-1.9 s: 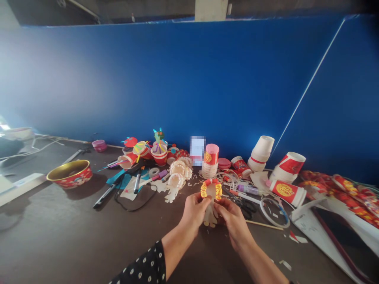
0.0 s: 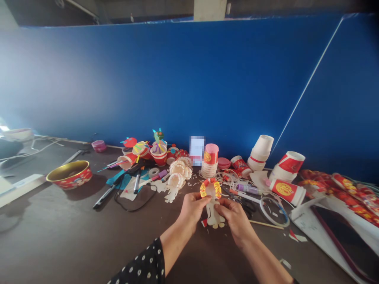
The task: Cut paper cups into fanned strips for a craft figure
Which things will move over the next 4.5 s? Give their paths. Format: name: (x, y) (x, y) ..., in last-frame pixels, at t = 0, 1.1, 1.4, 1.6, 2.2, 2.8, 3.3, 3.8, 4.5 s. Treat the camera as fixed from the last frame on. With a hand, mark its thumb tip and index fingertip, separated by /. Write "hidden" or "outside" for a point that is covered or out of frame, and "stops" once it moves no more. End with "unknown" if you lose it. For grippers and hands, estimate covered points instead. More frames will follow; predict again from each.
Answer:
right hand: (214, 203)/(215, 209) (217, 200)/(215, 204) (216, 200)/(214, 203) (217, 200)/(212, 201) (217, 200)/(214, 203) (220, 196)/(217, 202) (220, 196)/(217, 200) (217, 198)/(213, 200) (219, 197)/(213, 198)

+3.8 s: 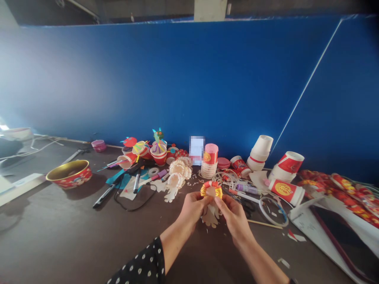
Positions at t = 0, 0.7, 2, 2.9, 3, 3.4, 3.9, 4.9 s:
left hand: (214, 197)/(213, 200) (214, 203)/(215, 204) (215, 200)/(212, 198) (206, 199)/(207, 208) (206, 199)/(207, 207) (211, 201)/(212, 199) (206, 199)/(206, 203) (208, 198)/(206, 204)
right hand: (217, 198)/(212, 199) (218, 197)/(212, 197) (216, 198)/(215, 206) (215, 200)/(216, 207) (215, 200)/(216, 207) (215, 200)/(214, 206) (213, 201)/(212, 204) (223, 195)/(221, 188)

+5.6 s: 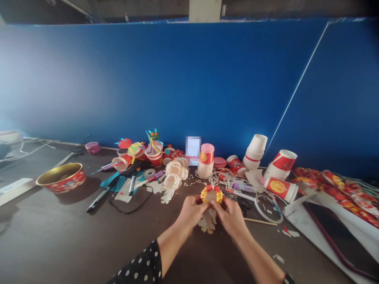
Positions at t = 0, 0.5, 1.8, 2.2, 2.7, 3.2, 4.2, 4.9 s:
paper figure with red and yellow fringed hair: (210, 208) (209, 208) (209, 209) (207, 211) (195, 198) (193, 196) (196, 199) (195, 200)
red paper cup scrap: hidden hidden hidden hidden (207, 216) (223, 197) hidden hidden
left hand: (214, 202)/(210, 208) (211, 200)/(209, 206) (208, 199)/(207, 194) (203, 200)/(205, 194) (197, 189)/(197, 184) (192, 188)/(193, 186) (196, 190)/(196, 188) (197, 189)/(197, 190)
right hand: (213, 200)/(213, 205) (212, 201)/(213, 209) (213, 203)/(214, 211) (211, 203)/(213, 213) (212, 201)/(214, 215) (203, 228)/(200, 238) (223, 200)/(220, 200) outside/(216, 244)

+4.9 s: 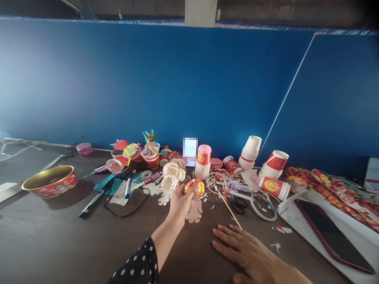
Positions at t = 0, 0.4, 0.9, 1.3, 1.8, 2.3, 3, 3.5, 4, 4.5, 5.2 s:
paper figure with red and yellow fringed hair: (194, 200) (194, 200) (197, 202) (197, 200) (202, 205) (211, 219) (213, 225) stops
left hand: (195, 190)/(195, 191) (194, 191)/(194, 189) (196, 191)/(195, 193) (193, 191)/(194, 190) (200, 195)/(198, 192) (207, 208)/(204, 206) (203, 203)/(201, 211) (201, 195)/(203, 191) (209, 200)/(211, 199) (215, 208)/(215, 208) (219, 221)/(224, 208)
right hand: outside/(214, 244) (224, 228)/(215, 204) (214, 225)/(206, 203) (206, 246)/(197, 217) (220, 200)/(216, 189) (242, 190)/(237, 188) (242, 191)/(239, 190) (230, 191)/(227, 191) (233, 193)/(225, 190) (214, 200)/(219, 207) (221, 196)/(213, 203)

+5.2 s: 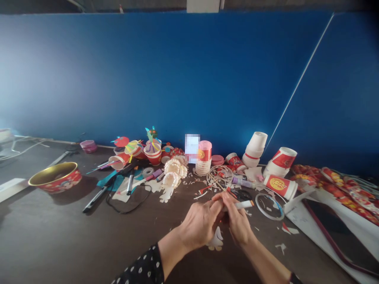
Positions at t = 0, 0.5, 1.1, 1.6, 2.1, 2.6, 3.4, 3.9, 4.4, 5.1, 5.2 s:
paper figure with red and yellow fringed hair: (216, 233) (216, 233) (216, 233) (209, 224) (209, 222) (208, 217) (208, 215) stops
white marker with orange end: (238, 205) (239, 205) (240, 204) (231, 199) (225, 200) (221, 197) (218, 196) (218, 196) (218, 196) stops
left hand: (221, 220)/(227, 207) (224, 216)/(228, 201) (203, 198)/(201, 194) (206, 223)/(212, 197) (209, 223)/(207, 206) stops
right hand: (223, 195)/(215, 202) (225, 195)/(216, 201) (233, 191)/(232, 200) (224, 197)/(224, 202) (222, 200)/(223, 206) (218, 202)/(223, 209) (216, 203)/(220, 211) (215, 204)/(220, 210) (216, 203)/(220, 211) stops

